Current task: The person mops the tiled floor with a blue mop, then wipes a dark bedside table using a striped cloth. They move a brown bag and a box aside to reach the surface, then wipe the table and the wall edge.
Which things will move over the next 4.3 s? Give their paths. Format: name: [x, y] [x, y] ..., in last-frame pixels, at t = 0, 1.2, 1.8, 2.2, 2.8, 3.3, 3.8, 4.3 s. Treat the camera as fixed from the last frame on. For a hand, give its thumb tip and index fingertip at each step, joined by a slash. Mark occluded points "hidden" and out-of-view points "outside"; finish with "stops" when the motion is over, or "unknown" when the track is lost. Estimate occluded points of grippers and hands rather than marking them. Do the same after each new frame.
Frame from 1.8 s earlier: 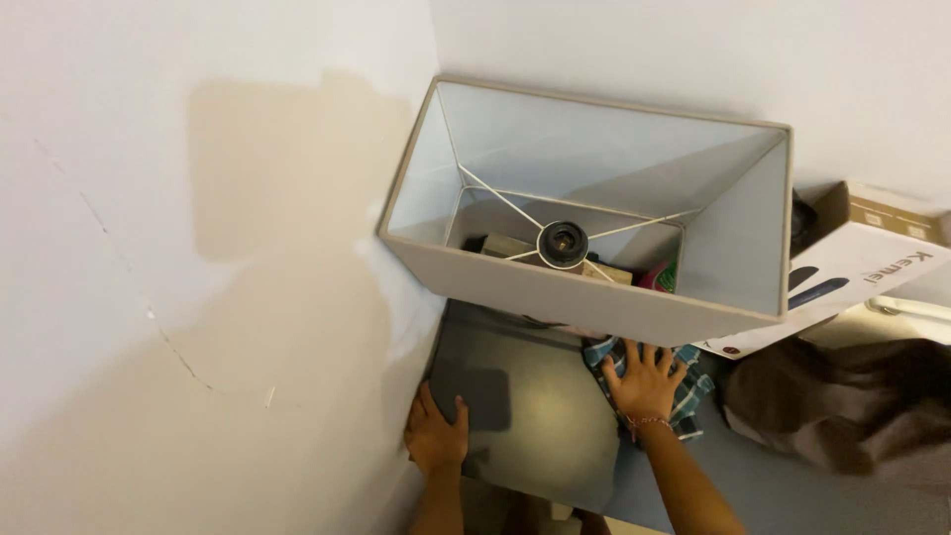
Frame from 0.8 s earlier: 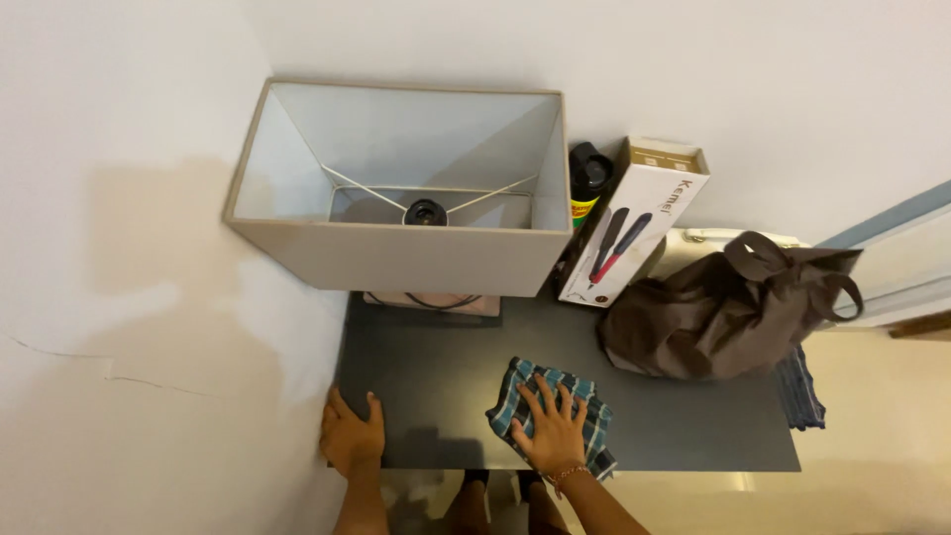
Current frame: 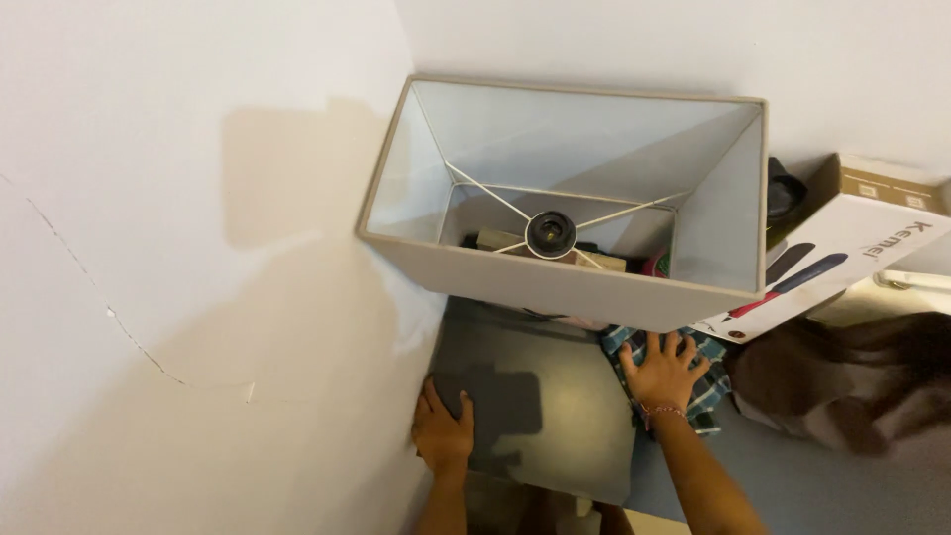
blue plaid cloth: [664, 373] [610, 428] [575, 376] [611, 445] [674, 411] [676, 382] [663, 457] [658, 441]
right hand: [627, 348]/[656, 329] [568, 428]/[582, 390] [534, 372]/[547, 345] [569, 446]/[576, 407] [630, 401]/[650, 368] [638, 355]/[666, 334] [621, 444]/[639, 410] [614, 429]/[632, 394]

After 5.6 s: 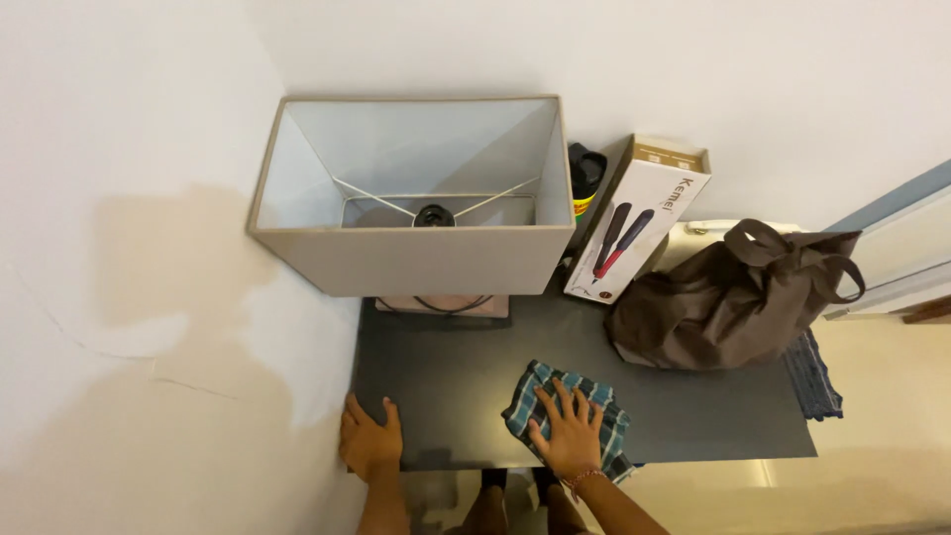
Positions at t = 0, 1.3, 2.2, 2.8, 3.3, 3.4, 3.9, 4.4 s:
blue plaid cloth: [568, 419] [556, 345] [559, 412] [540, 352] [540, 358] [542, 371] [561, 410] [564, 349]
right hand: [530, 420]/[542, 387] [520, 330]/[540, 309] [524, 414]/[533, 379] [504, 347]/[519, 320] [506, 356]/[519, 327] [507, 371]/[519, 338] [524, 416]/[527, 382] [528, 339]/[546, 313]

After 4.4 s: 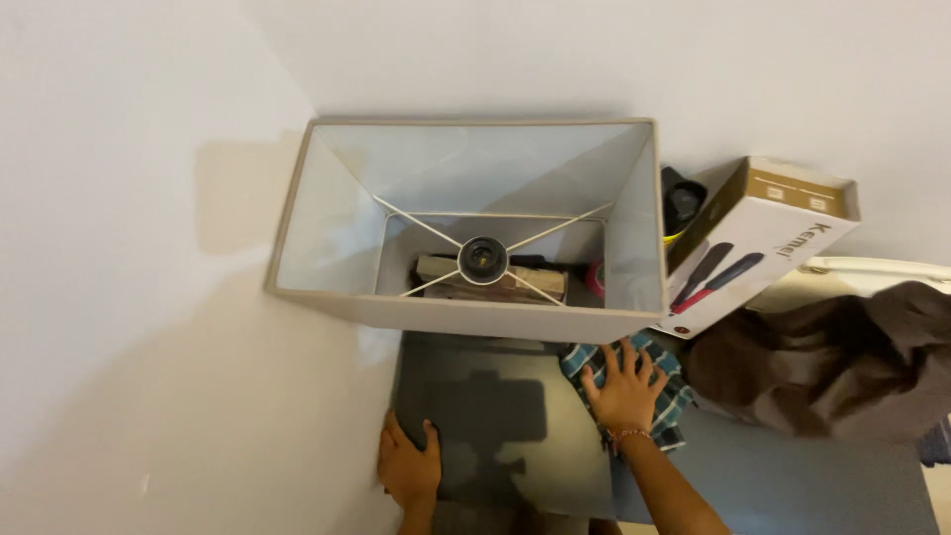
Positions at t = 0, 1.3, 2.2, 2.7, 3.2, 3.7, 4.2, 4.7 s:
blue plaid cloth: [627, 388] [589, 422] [576, 456] [546, 442] [480, 380] [520, 451] [621, 458] [504, 413]
right hand: [585, 371]/[609, 343] [547, 423]/[559, 384] [534, 459]/[543, 420] [509, 458]/[507, 417] [444, 397]/[442, 361] [485, 470]/[479, 430] [584, 461]/[588, 420] [472, 434]/[465, 396]

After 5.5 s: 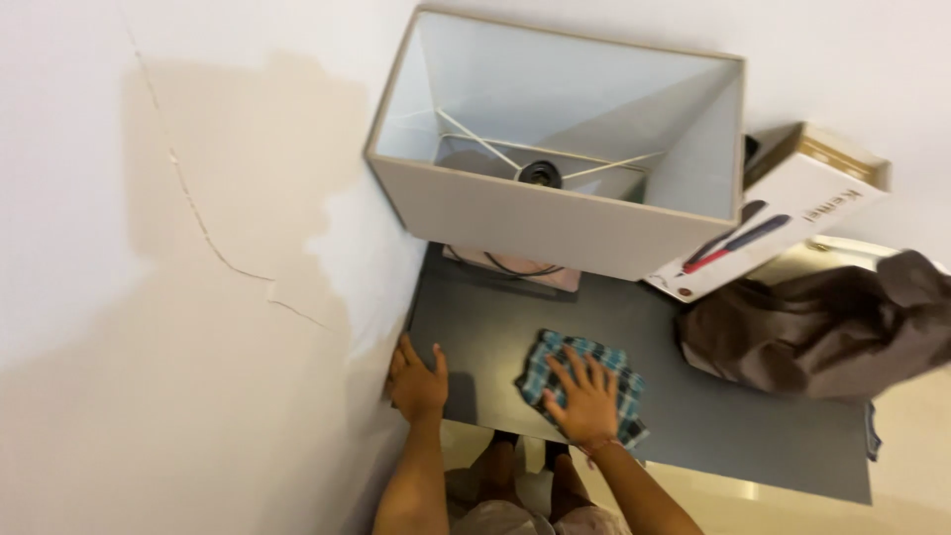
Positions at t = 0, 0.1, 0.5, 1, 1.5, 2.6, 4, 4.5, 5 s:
blue plaid cloth: [582, 389] [623, 400] [619, 392] [514, 331] [520, 370] [494, 334] [613, 409] [490, 335] [474, 328]
right hand: [544, 391]/[552, 356] [583, 396]/[595, 362] [583, 394]/[592, 358] [478, 341]/[476, 308] [485, 379]/[487, 344] [457, 346]/[459, 310] [579, 405]/[594, 372] [454, 347]/[457, 311] [439, 335]/[441, 302]

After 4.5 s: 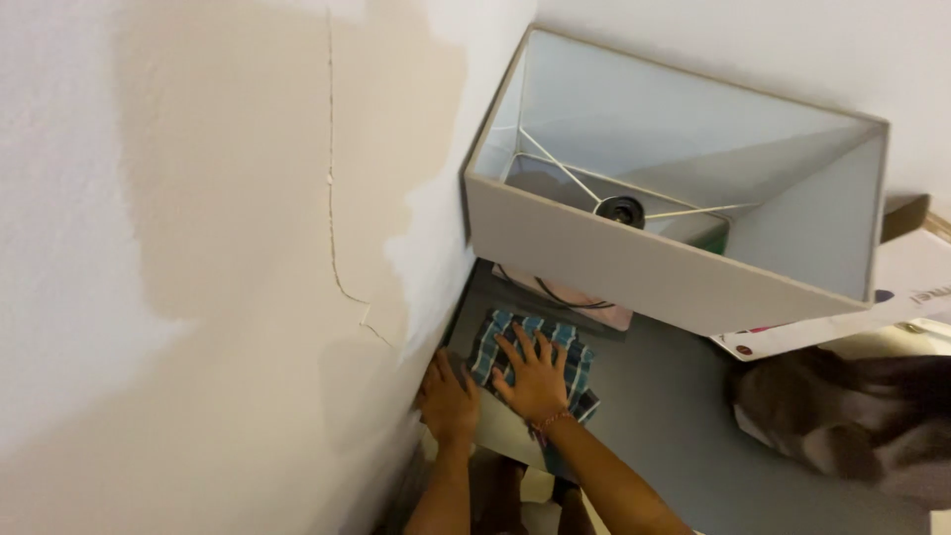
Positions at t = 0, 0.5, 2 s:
blue plaid cloth: [533, 364] [516, 353] [658, 451]
left hand: [465, 369]/[439, 351] [466, 374]/[439, 353] [495, 429]/[428, 372]
right hand: [494, 371]/[502, 334] [480, 355]/[486, 321] [625, 441]/[643, 410]

